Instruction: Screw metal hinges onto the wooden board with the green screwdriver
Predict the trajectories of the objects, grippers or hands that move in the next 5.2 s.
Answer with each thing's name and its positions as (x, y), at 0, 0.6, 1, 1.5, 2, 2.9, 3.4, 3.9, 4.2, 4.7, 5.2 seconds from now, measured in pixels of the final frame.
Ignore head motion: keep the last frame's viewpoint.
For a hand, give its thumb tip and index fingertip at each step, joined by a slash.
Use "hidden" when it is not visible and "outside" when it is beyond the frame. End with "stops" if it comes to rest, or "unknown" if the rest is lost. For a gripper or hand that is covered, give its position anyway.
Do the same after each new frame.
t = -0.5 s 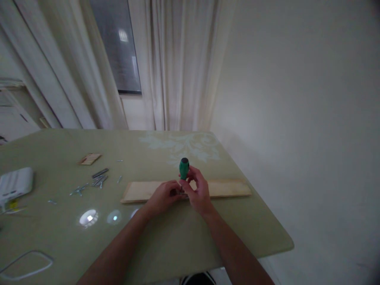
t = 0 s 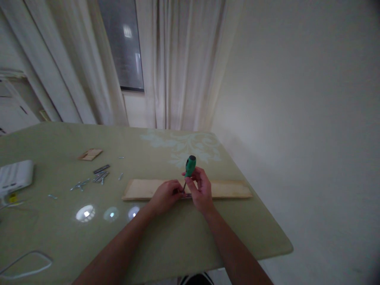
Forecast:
green screwdriver: (189, 172) (193, 171) (193, 171) (193, 171) (191, 174) (195, 169) (195, 168) (200, 170) (200, 171) (194, 172) (196, 171)
right hand: (187, 178)/(189, 170) (187, 176)/(190, 172) (189, 174)/(186, 169) (188, 174)/(187, 169) (184, 180)/(190, 174) (193, 175)/(189, 172) (192, 173)/(193, 169) (194, 172)/(196, 167) (194, 173)/(196, 170) (191, 177)/(195, 168) (190, 175)/(191, 172)

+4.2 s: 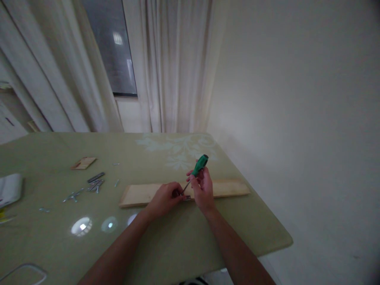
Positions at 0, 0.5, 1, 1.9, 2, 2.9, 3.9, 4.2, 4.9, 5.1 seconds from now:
green screwdriver: (197, 171) (191, 173) (192, 172) (202, 165) (203, 166) (200, 167) (201, 168) stops
small metal hinge: (186, 197) (186, 197) (186, 198) (178, 199) (177, 198) (177, 195) (175, 195) (177, 194) hidden hidden
small silver screw: hidden hidden hidden hidden hidden (121, 170) (111, 182) (111, 182) hidden hidden
left hand: (185, 197)/(181, 198) (182, 196)/(181, 196) (184, 197)/(182, 197) (178, 191)/(175, 192) (177, 190)/(175, 192) (125, 168)/(124, 169) (179, 201)/(180, 198) (181, 194)/(180, 198) (123, 176)/(126, 176) (122, 177)/(127, 175)
right hand: (190, 174)/(192, 171) (187, 178)/(191, 169) (187, 176)/(188, 173) (200, 166)/(199, 163) (201, 166)/(199, 164) stops

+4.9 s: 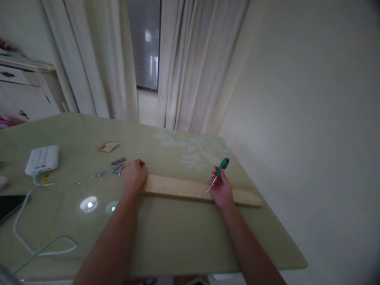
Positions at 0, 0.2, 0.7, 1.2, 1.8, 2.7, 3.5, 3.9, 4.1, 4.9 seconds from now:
green screwdriver: (220, 171) (218, 173) (215, 172) (211, 172) (232, 176) (225, 188) (216, 190) (212, 184) (210, 179) (196, 174)
long wooden board: (195, 190) (195, 190) (195, 190) (195, 190) (198, 188) (197, 180) (182, 171) (170, 173) (152, 175) (136, 180)
left hand: (142, 165)/(144, 165) (141, 166)/(145, 165) (143, 168)/(148, 166) (161, 166)/(162, 165) (196, 195)/(194, 182) (189, 188)/(192, 174) (183, 177)/(181, 166) (176, 176)/(172, 166) (161, 173)/(155, 167) (177, 168)/(176, 164)
right hand: (220, 169)/(216, 168) (218, 170)/(215, 169) (215, 170)/(212, 169) (211, 170)/(211, 169) (231, 167)/(226, 176) (212, 180)/(216, 188) (206, 182)/(206, 186) (202, 180)/(203, 176) (203, 175)/(205, 171) (195, 182)/(195, 164)

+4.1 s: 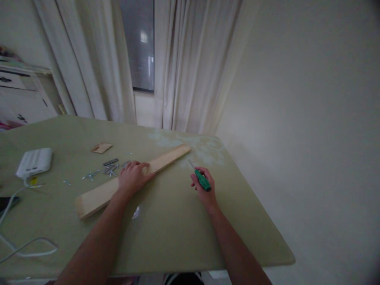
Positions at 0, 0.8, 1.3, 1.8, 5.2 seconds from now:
green screwdriver: (200, 177) (187, 173) (157, 162) (132, 163) (128, 167)
long wooden board: (142, 174) (124, 180) stops
left hand: (153, 172)/(148, 166) (166, 167)/(167, 164) (156, 166)/(155, 163) (130, 164)/(130, 161) unknown
right hand: (192, 174)/(195, 169) (186, 181)/(186, 163) (183, 182)/(185, 164) (184, 181)/(182, 170) unknown

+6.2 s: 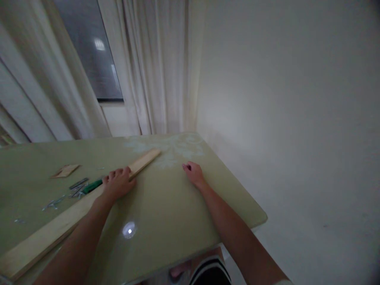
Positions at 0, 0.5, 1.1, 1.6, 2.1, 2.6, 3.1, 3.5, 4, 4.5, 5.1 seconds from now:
green screwdriver: (96, 184) (96, 184) (106, 178) (130, 163) (164, 175) (189, 165) (182, 167) (168, 177) (168, 179) (169, 180) (176, 173)
long wooden board: (92, 202) (123, 195) (148, 192) (145, 190) stops
small metal hinge: hidden hidden hidden (95, 179) (95, 179) (117, 179) (134, 169) (152, 176) (152, 178) (153, 178) (153, 174)
left hand: (135, 177)/(129, 173) (151, 190)/(152, 182) (106, 178)/(104, 179) (129, 169)/(131, 166) (142, 169)/(145, 167) (115, 180)/(114, 181) (137, 171)/(135, 173) (157, 178)/(151, 181) (160, 179)/(154, 182) (161, 183)/(155, 183) (158, 177)/(160, 174)
right hand: (183, 164)/(186, 171) (175, 168)/(176, 168) (166, 201)/(164, 183) (167, 182)/(162, 167) (164, 174)/(163, 169) (180, 158)/(178, 163) (172, 161)/(172, 166) (157, 178)/(159, 174) (156, 179)/(160, 174) (156, 180)/(161, 177) (163, 171)/(168, 171)

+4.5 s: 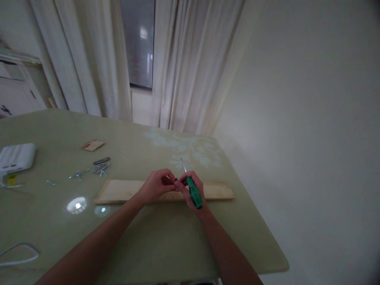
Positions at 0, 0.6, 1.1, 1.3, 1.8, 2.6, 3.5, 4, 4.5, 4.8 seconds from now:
green screwdriver: (192, 188) (200, 182) (193, 185) (192, 187) (191, 187) (190, 186) (195, 184) (195, 184) (194, 185) (193, 187)
left hand: (180, 187)/(173, 184) (178, 180)/(180, 176) (176, 179)/(177, 179) (175, 179)/(174, 180) (176, 181)/(175, 181) (178, 181)/(177, 180) (180, 179)/(178, 179) (181, 183)/(179, 181) (180, 189)/(178, 183) (178, 191)/(176, 185)
right hand: (176, 183)/(181, 180) (185, 175)/(188, 176) (179, 181)/(183, 177) (177, 183)/(181, 179) (179, 180)/(182, 180) (177, 181)/(181, 176) (179, 179)/(180, 176) (177, 182)/(182, 178) (176, 184)/(182, 181) (173, 187)/(179, 183)

